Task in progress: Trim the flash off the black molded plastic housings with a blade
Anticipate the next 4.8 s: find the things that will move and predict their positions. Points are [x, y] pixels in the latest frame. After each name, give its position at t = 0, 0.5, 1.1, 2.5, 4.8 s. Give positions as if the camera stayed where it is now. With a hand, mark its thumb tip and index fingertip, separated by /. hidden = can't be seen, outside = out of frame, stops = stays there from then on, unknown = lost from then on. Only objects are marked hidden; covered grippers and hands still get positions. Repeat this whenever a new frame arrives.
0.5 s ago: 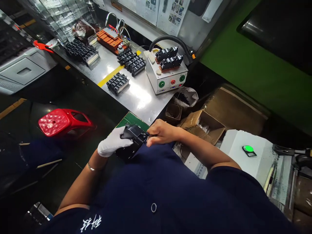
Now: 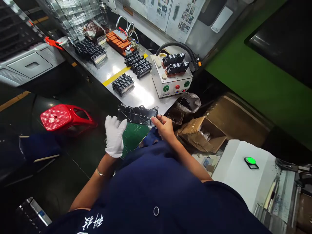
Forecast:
black molded plastic housing: [139, 115] [131, 125] [136, 126] [135, 123] [124, 117]
slim metal trimming blade: [151, 126] [152, 117] [154, 124] [151, 129] [155, 114]
left hand: [129, 120]/[119, 112] [135, 123]/[138, 120] [138, 125]/[143, 121] [138, 128]/[140, 120] [119, 129]/[121, 124]
right hand: [149, 118]/[152, 124] [153, 119]/[147, 119] [157, 122]/[158, 125] [150, 141]/[157, 135] [139, 121]/[144, 114]

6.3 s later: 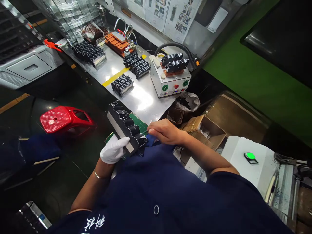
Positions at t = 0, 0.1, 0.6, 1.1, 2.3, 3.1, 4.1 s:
black molded plastic housing: [126, 127] [128, 128] [126, 128] [129, 129] [137, 137] [136, 121] [154, 120]
slim metal trimming blade: [145, 132] [146, 135] [157, 125] [149, 128] [153, 127] [154, 126] [169, 115]
left hand: [130, 136]/[132, 122] [132, 137]/[134, 122] [131, 131]/[131, 120] [130, 131]/[131, 119] [133, 133]/[138, 127] [134, 124]/[139, 111] [151, 122]/[156, 113]
right hand: [149, 135]/[150, 135] [145, 153]/[153, 140] [144, 143]/[157, 135] [143, 136]/[152, 130] [153, 132]/[165, 132] [153, 115]/[150, 125] [173, 115]/[169, 121]

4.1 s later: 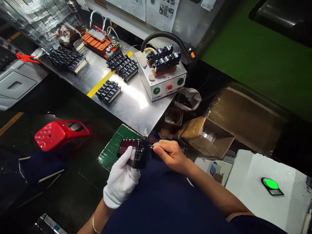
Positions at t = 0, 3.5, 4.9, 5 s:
black molded plastic housing: [134, 152] [104, 158] [123, 159] [125, 159]
slim metal trimming blade: [151, 146] [135, 154] [162, 153] [164, 151]
left hand: [131, 151]/[133, 144] [122, 166]/[120, 160] [128, 160]/[130, 161] [130, 158]/[134, 161]
right hand: [154, 148]/[151, 153] [134, 155]/[142, 161] [139, 191]/[150, 161] [139, 191]/[153, 164]

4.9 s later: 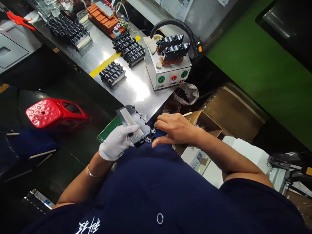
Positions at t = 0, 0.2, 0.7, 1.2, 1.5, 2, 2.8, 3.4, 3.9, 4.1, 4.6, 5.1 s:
black molded plastic housing: [136, 125] [137, 127] [137, 128] [142, 133] [139, 127] [138, 148] [139, 145] [140, 143] [137, 140] [136, 140] [135, 141] [133, 138]
slim metal trimming blade: [171, 122] [172, 121] [171, 120] [159, 140] [159, 135] [160, 129] [149, 130] [154, 135] [148, 131] [147, 132] [148, 135] [148, 128]
left hand: [140, 126]/[141, 128] [141, 127]/[144, 129] [141, 127]/[142, 128] [139, 123]/[143, 127] [133, 124]/[134, 121] [142, 129]/[142, 133] [137, 128]/[139, 133] [137, 127]/[138, 133] [135, 124]/[136, 130] [135, 124]/[136, 130] [134, 125]/[135, 131] [135, 117]/[134, 126]
right hand: [152, 146]/[158, 130] [150, 148]/[160, 133] [150, 148]/[162, 134] [153, 144]/[144, 132] [140, 134]/[141, 117] [149, 130]/[145, 131] [151, 129]/[156, 139] [153, 133]/[160, 144] [150, 131]/[153, 138] [149, 131]/[152, 139] [145, 153]/[155, 140] [142, 139]/[154, 131]

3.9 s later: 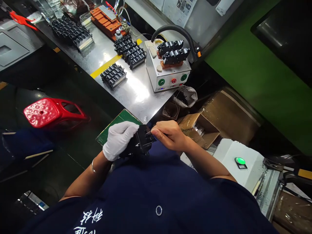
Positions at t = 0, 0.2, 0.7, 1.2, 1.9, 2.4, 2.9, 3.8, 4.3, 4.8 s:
black molded plastic housing: [139, 141] [139, 141] [137, 142] [135, 139] [137, 140] [137, 138] [138, 138] [140, 141] [141, 139] [138, 116]
slim metal trimming blade: [150, 133] [149, 133] [150, 136] [150, 129] [152, 130] [153, 124] [166, 126] [153, 138] [159, 140] hidden
left hand: [138, 125]/[138, 131] [138, 126]/[138, 132] [137, 126]/[137, 132] [138, 119]/[137, 127] [141, 118]/[139, 127] [137, 112]/[138, 122] [138, 113]/[138, 122] [140, 119]/[138, 129] [139, 119]/[137, 128] [131, 103]/[129, 102]
right hand: [153, 132]/[155, 140] [152, 132]/[154, 140] [148, 154]/[156, 142] [144, 140]/[155, 133] [148, 138]/[159, 136] [157, 124]/[155, 130] [154, 124]/[153, 126] [155, 139]/[158, 146] [150, 154]/[165, 145] [155, 109]/[158, 111]

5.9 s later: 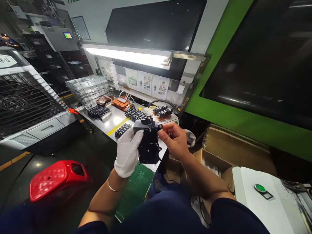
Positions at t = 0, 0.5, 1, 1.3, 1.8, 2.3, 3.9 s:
black molded plastic housing: [148, 140] [146, 142] [151, 141] [156, 155] [146, 153] [145, 143] [113, 114]
slim metal trimming blade: hidden hidden [152, 120] [159, 135] [153, 140] [150, 144] [147, 139]
left hand: [143, 129]/[146, 126] [141, 131]/[142, 128] [153, 138]/[153, 138] [157, 147]/[157, 148] [140, 139]/[145, 143] [146, 146]/[147, 147] [124, 123]/[121, 124]
right hand: [157, 131]/[161, 131] [155, 131]/[158, 128] [159, 128]/[155, 125] [157, 141]/[162, 141] [148, 133]/[147, 135] [143, 138]/[148, 145] [137, 145]/[136, 143]

